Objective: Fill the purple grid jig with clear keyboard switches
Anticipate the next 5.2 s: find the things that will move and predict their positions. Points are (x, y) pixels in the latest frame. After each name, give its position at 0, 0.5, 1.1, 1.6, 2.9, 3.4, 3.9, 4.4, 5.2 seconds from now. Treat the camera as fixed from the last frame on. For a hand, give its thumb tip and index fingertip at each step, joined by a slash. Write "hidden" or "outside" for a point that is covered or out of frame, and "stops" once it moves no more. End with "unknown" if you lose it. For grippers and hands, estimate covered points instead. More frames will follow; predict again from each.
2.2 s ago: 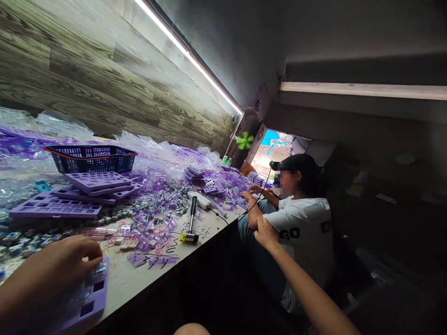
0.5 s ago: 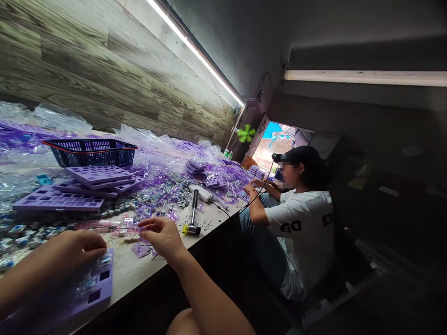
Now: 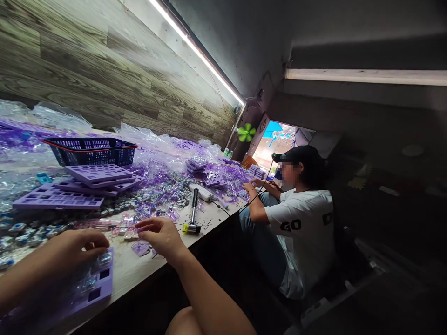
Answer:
purple grid jig with switches: (78, 285) (78, 285) (78, 285) (79, 285) (78, 286) (49, 304) (42, 334) outside outside
left hand: (107, 246)/(107, 251) (109, 246)/(109, 251) (113, 244)/(106, 254) (113, 244)/(108, 252) (113, 245)/(108, 252) (105, 252)/(105, 261) (90, 275)/(96, 269) (90, 273)/(97, 274) (88, 273)/(94, 268)
right hand: (136, 236)/(131, 228) (134, 237)/(130, 228) (132, 240)/(128, 232) (129, 241)/(125, 233) (126, 244)/(127, 232) (131, 248)/(128, 237) (112, 254)/(110, 251) (112, 252)/(107, 250) (95, 272)/(94, 268)

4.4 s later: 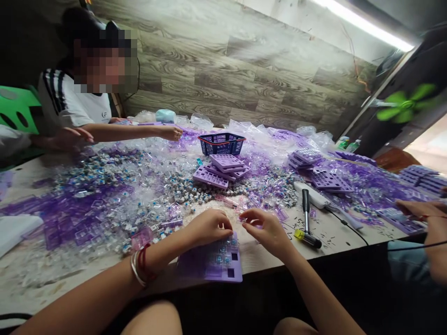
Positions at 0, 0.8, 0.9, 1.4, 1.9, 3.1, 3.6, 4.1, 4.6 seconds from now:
purple grid jig with switches: (212, 259) (211, 259) (211, 260) (211, 260) (210, 259) (212, 258) (213, 260) (215, 256) (221, 250)
left hand: (230, 232)/(233, 234) (231, 232)/(233, 230) (230, 233)/(232, 230) (234, 232)/(233, 233) (236, 234)/(227, 239) (229, 235)/(230, 234) (231, 234)/(232, 237) (235, 230)/(235, 233) (237, 214)/(224, 230)
right hand: (244, 223)/(240, 220) (235, 234)/(234, 230) (235, 234)/(232, 231) (236, 233)/(230, 234) (241, 234)/(228, 238) (247, 239)/(231, 229) (231, 231)/(230, 238) (230, 224)/(234, 234) (235, 218)/(230, 225)

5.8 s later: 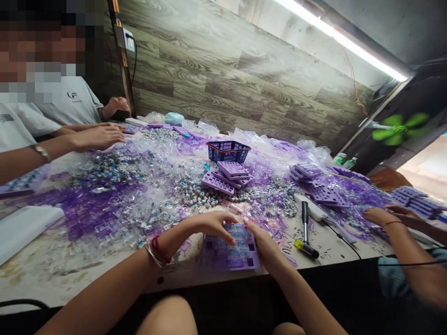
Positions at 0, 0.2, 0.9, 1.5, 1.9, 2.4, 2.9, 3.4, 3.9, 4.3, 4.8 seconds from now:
left hand: (235, 248)/(244, 228) (237, 246)/(234, 234) (234, 245)/(232, 240) (233, 246)/(233, 241) (220, 207)/(220, 205) (207, 205)/(211, 206) (208, 202)/(215, 202) (217, 203)/(220, 203) (218, 205)/(222, 201) (216, 205)/(221, 201) (215, 206)/(221, 200)

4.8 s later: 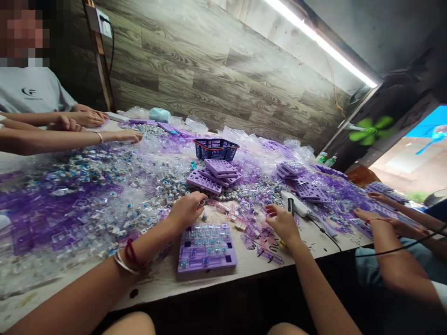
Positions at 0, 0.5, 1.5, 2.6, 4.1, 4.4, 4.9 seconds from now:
clear keyboard switch: (205, 202) (204, 202) (196, 199) (187, 229) (189, 244) stops
left hand: (200, 206)/(207, 200) (201, 206)/(207, 202) (195, 203)/(198, 200) (183, 231)/(191, 232) (187, 243)/(188, 259) (185, 242)/(185, 255) (197, 204)/(203, 207)
right hand: (268, 218)/(264, 210) (266, 218)/(261, 214) (262, 220)/(259, 217) (242, 220)/(235, 217) (271, 215)/(264, 214) (277, 212)/(270, 209) (279, 194)/(277, 188)

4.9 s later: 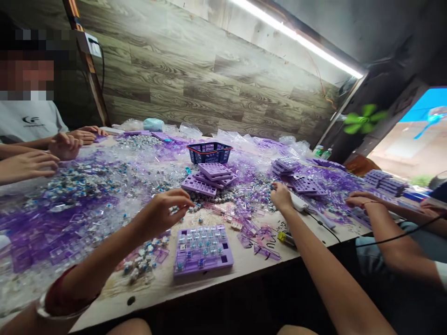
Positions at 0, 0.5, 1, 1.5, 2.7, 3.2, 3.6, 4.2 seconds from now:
clear keyboard switch: hidden (253, 188) (259, 183) (269, 184) (284, 227) (206, 218) (198, 219) (230, 257)
left hand: (188, 208)/(195, 211) (185, 199)/(191, 199) (186, 200)/(192, 201) (186, 201)/(193, 202) (187, 204)/(193, 204) (184, 206)/(186, 209) (187, 209)/(187, 213) (189, 210)/(189, 215)
right hand: (274, 192)/(272, 185) (257, 193)/(251, 188) (258, 185)/(257, 182) (267, 183)/(269, 181) (285, 226)/(288, 222) (212, 218)/(206, 222) (203, 222)/(198, 222) (232, 262)/(231, 260)

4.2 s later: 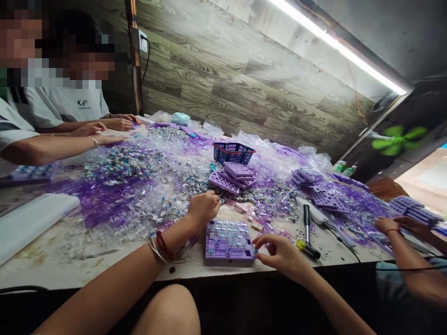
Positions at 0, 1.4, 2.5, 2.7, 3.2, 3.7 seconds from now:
left hand: (218, 201)/(216, 205) (221, 202)/(219, 206) (212, 238)/(215, 236) (214, 238)/(214, 235) (216, 235)/(215, 234) (220, 232)/(215, 228)

